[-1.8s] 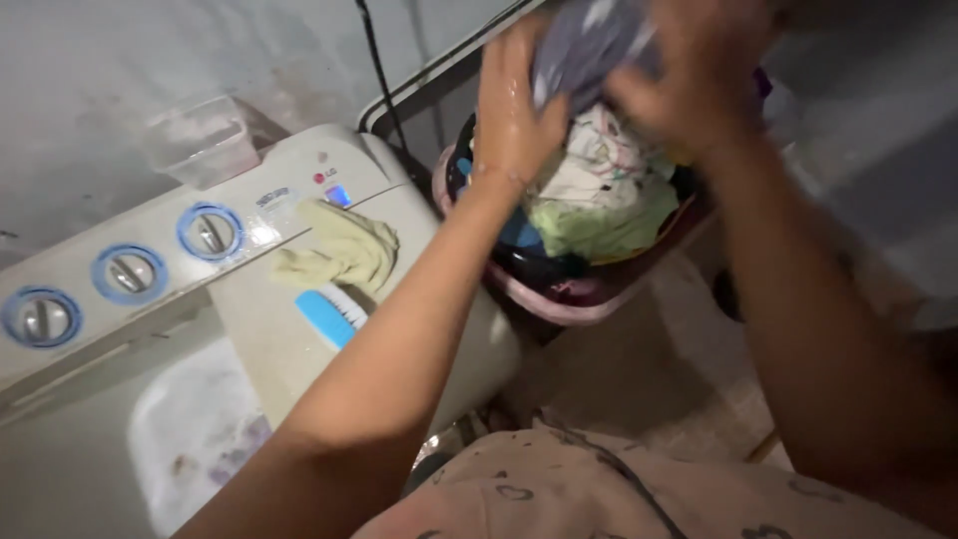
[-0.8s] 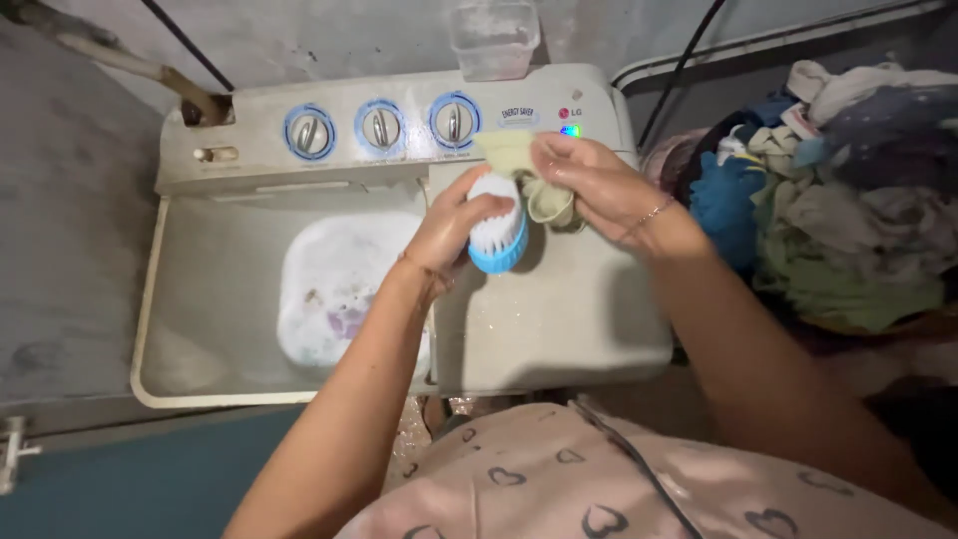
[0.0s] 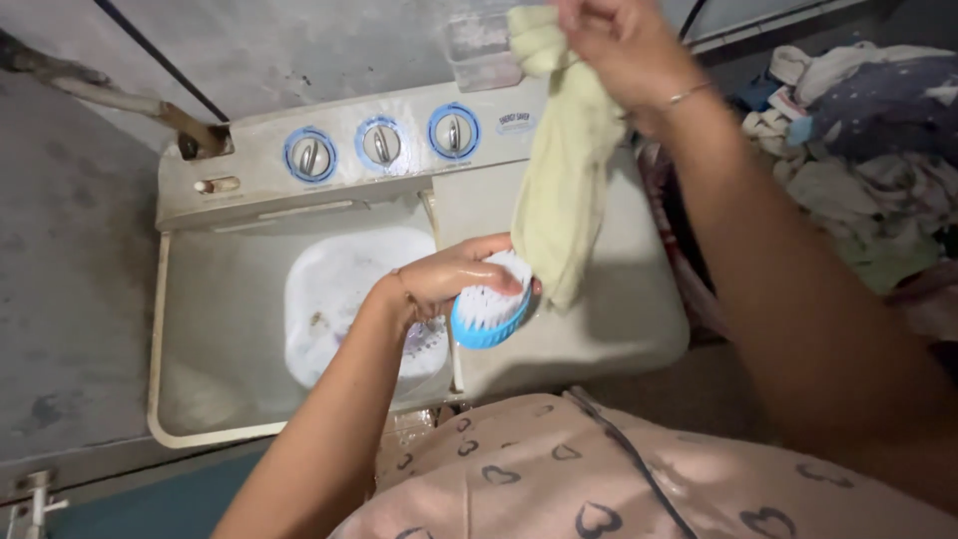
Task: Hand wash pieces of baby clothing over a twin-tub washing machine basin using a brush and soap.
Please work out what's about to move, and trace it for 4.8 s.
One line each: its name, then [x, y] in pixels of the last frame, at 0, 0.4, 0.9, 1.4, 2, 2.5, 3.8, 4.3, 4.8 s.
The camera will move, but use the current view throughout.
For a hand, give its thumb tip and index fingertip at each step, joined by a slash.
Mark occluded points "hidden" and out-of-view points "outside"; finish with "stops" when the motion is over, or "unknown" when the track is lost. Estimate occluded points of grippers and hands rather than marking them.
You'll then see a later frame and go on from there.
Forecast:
pale yellow baby garment: [566, 165] [536, 207] [545, 216] [568, 238] [584, 171] [555, 240] [550, 230] [579, 254] [574, 279]
blue and white scrub brush: [491, 301] [465, 287] [489, 319] [516, 308] [479, 292] [478, 282] [610, 264] [530, 206] [553, 193]
left hand: [515, 288]/[548, 260] [469, 250]/[485, 259] [518, 305]/[502, 277] [527, 272]/[545, 253] [470, 258]/[506, 201] [432, 249]/[475, 250] [611, 290]/[620, 252] [531, 227]/[544, 196] [558, 220]/[561, 174]
right hand: [560, 23]/[564, 37] [551, 275]/[574, 257] [604, 258]/[588, 263] [602, 231]/[564, 215] [657, 179]/[610, 148] [640, 279]/[609, 287] [623, 337]/[620, 331] [653, 348]/[651, 353] [643, 340]/[644, 340]

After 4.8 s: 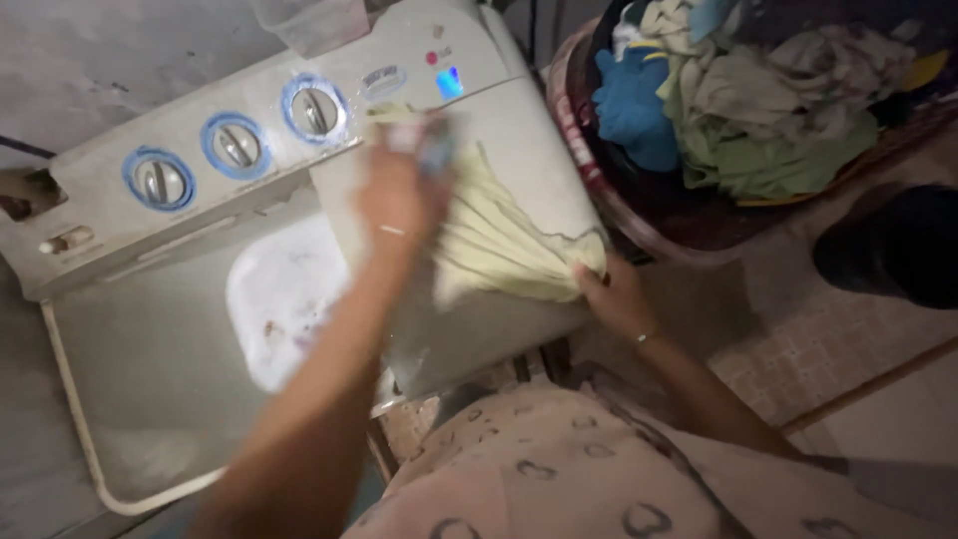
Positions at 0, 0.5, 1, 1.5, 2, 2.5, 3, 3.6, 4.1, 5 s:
pale yellow baby garment: [486, 228] [469, 201] [526, 233] [458, 111] [460, 191] [468, 194] [442, 186] [468, 204] [483, 226] [452, 220]
blue and white scrub brush: [424, 147] [533, 204] [358, 144] [241, 121] [364, 191] [345, 166] [350, 206] [360, 172] [356, 169] [552, 203]
left hand: [445, 171]/[429, 119] [535, 208]/[517, 175] [376, 164]/[368, 124] [299, 148]/[288, 118] [396, 213]/[398, 180] [380, 173]/[364, 139] [384, 219]/[356, 175] [391, 194]/[384, 161] [397, 187]/[378, 154] [565, 232]/[576, 199]
right hand: [576, 267]/[578, 264] [602, 257]/[603, 253] [636, 232]/[625, 217] [586, 121]/[568, 99] [582, 278]/[558, 282] [591, 276]/[571, 271] [589, 205]/[584, 202] [581, 235]/[573, 246] [601, 258]/[589, 252] [620, 266]/[613, 268]

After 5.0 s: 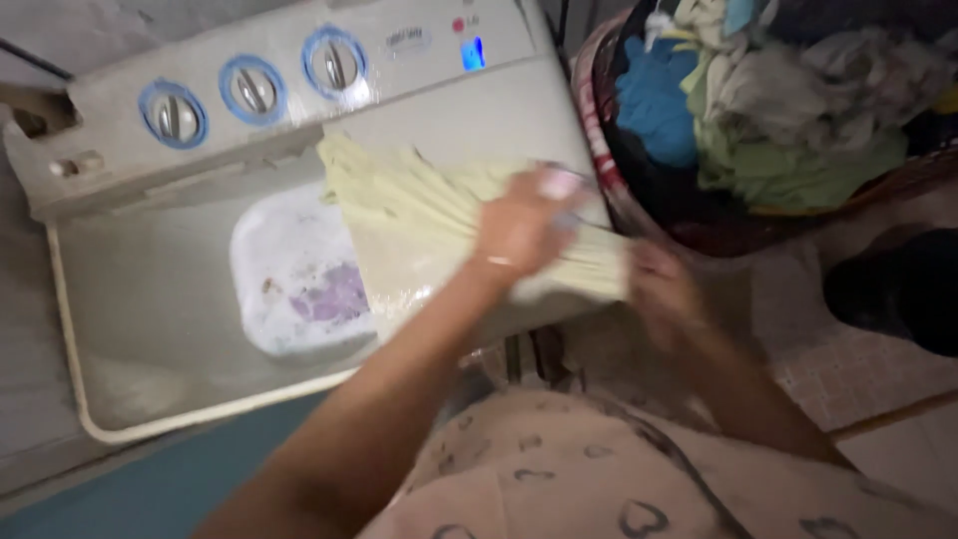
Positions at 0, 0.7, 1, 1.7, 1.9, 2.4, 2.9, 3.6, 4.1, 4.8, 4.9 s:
pale yellow baby garment: [457, 207] [485, 149] [427, 157] [293, 262] [380, 220] [734, 52] outside outside stops
blue and white scrub brush: [557, 198] [364, 125] stops
left hand: [567, 231]/[581, 198] [457, 157]/[484, 112] [392, 180]/[375, 140] [322, 283]/[321, 276] [324, 268]/[311, 254] [629, 33]/[654, 9] outside [355, 234]/[345, 198] [141, 395]/[142, 374] [217, 334]/[218, 300] [221, 320]/[216, 289]
right hand: [619, 272]/[612, 273] [534, 210]/[538, 118] [428, 153]/[397, 111] [217, 265]/[237, 256] [271, 252]/[282, 251] [771, 62]/outside outside [338, 88]/[295, 26] [132, 308]/[76, 304] [278, 288]/[287, 254] [289, 285]/[300, 256]

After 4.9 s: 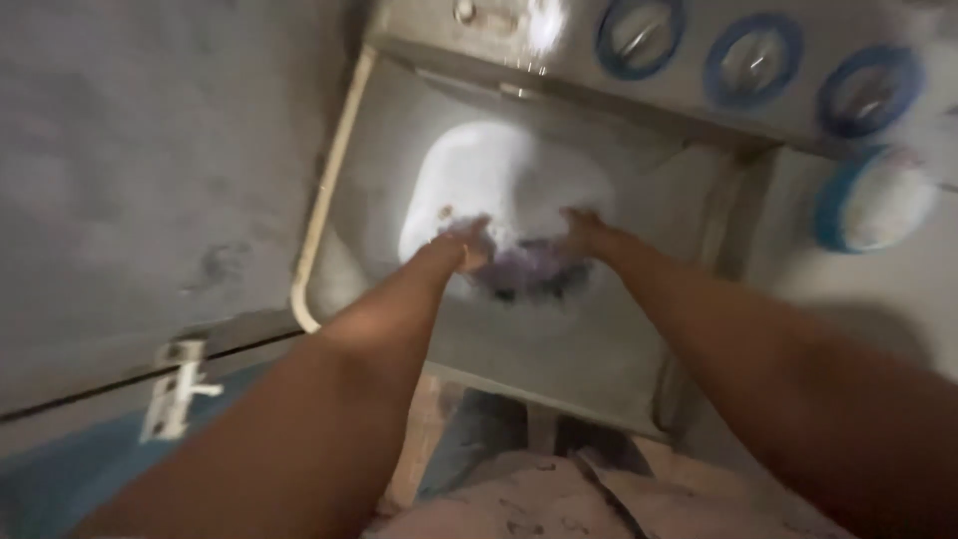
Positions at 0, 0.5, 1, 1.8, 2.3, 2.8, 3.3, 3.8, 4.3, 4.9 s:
blue and white scrub brush: [876, 201] [876, 201] [876, 201] [876, 201] [876, 201] [876, 201] [850, 168] [810, 336] [776, 271] [788, 353]
white printed baby pants: hidden hidden [495, 245] [567, 233] [649, 217] [865, 235] [878, 266] outside [876, 237] outside
left hand: [490, 252]/[491, 212] [567, 178]/[520, 142] [501, 274]/[495, 260] [620, 237]/[605, 74] [604, 195]/[631, 180] [869, 211]/[805, 202] [955, 200]/outside [939, 322]/[927, 272] [873, 274]/[858, 226] [888, 365]/[846, 332]
right hand: [551, 256]/[563, 230] [556, 259]/[574, 258] [574, 227]/[581, 237] [645, 291]/[647, 203] [720, 179]/[692, 161] outside [953, 302]/outside outside outside outside

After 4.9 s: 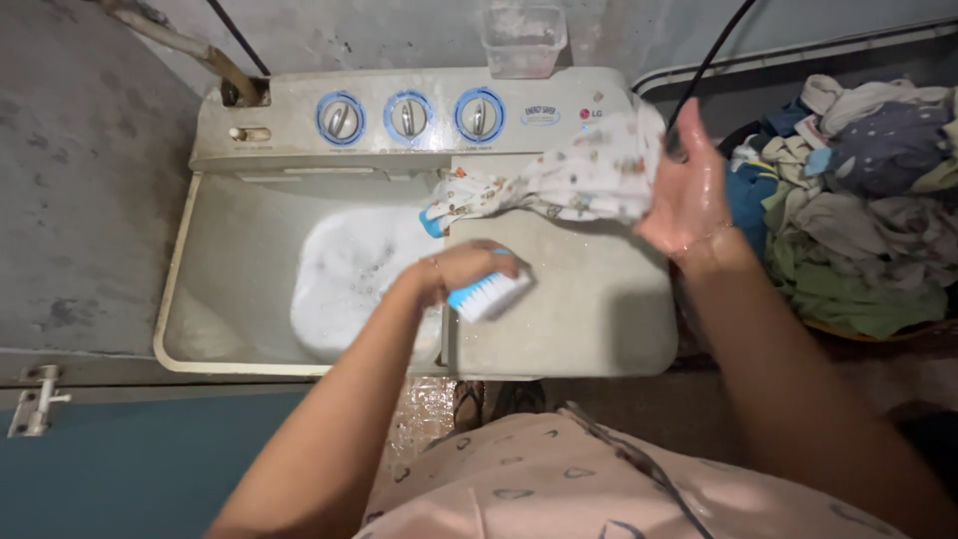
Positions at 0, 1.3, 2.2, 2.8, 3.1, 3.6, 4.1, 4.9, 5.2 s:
blue and white scrub brush: [489, 290] [409, 232] [531, 147] [531, 147] [531, 147] [531, 147] [531, 147] [541, 176] [478, 203]
white printed baby pants: [569, 180] [592, 231] [573, 252] [573, 252] [573, 252] [573, 252] [573, 252] [588, 250] [582, 251]
clear plastic soap container: [524, 42] [524, 42] [550, 54] [578, 203] [580, 203] [588, 243] [516, 35] [526, 73] [526, 73]
left hand: [516, 272]/[517, 262] [426, 202]/[432, 200] [507, 63]/[506, 53] [531, 224]/[578, 171] [529, 238]/[580, 183] [536, 266]/[596, 213] [487, 42]/[493, 56] [569, 185]/[549, 139] [493, 216]/[488, 185]
right hand: [688, 103]/[605, 109] [677, 224]/[660, 196] [564, 250]/[601, 195] [595, 257]/[612, 211] [572, 280]/[605, 226] [591, 276]/[617, 204] [594, 274]/[617, 208] [657, 268]/[664, 265] [664, 301]/[663, 298]

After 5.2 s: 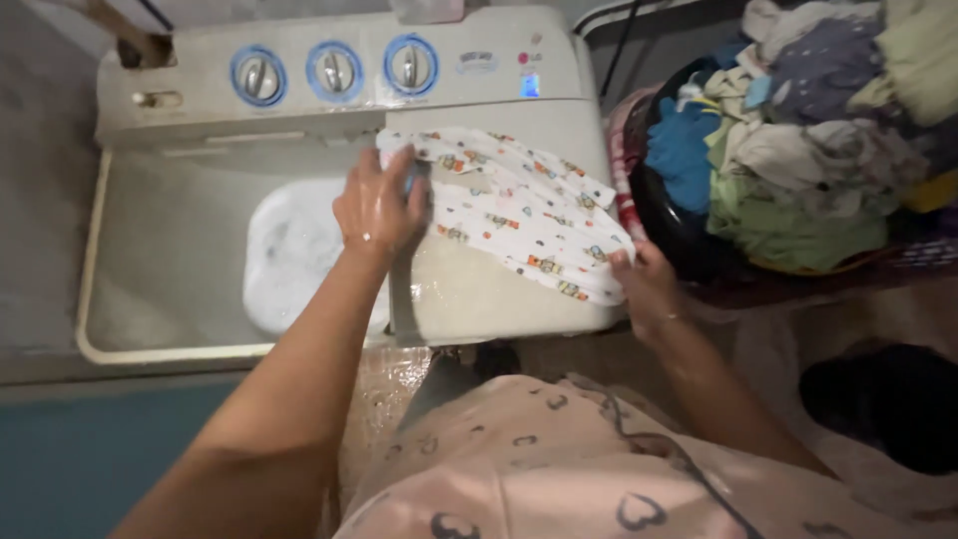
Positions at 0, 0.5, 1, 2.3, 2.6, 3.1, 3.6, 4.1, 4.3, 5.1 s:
blue and white scrub brush: [404, 171] [520, 236] [436, 232] [529, 207] [438, 182] [553, 247] [392, 161] [517, 208] [415, 154] [426, 167]
white printed baby pants: [516, 213] [506, 219] [525, 236] [535, 246] [539, 258] [520, 242] [521, 251] [518, 242] [538, 247] [546, 260]
left hand: [422, 184]/[413, 150] [514, 263]/[507, 234] [457, 262]/[438, 223] [521, 236]/[519, 213] [463, 210]/[458, 167] [476, 221]/[475, 189] [425, 182]/[423, 149] [474, 202]/[477, 174] [452, 184]/[461, 144] [448, 194]/[442, 153]
right hand: [612, 257]/[611, 254] [604, 254]/[592, 255] [638, 251]/[630, 260] [633, 257]/[626, 258] [636, 275]/[634, 277] [637, 261]/[628, 259] [638, 274]/[629, 268] [627, 264]/[622, 267] [666, 255]/[659, 250] [664, 269]/[641, 261]

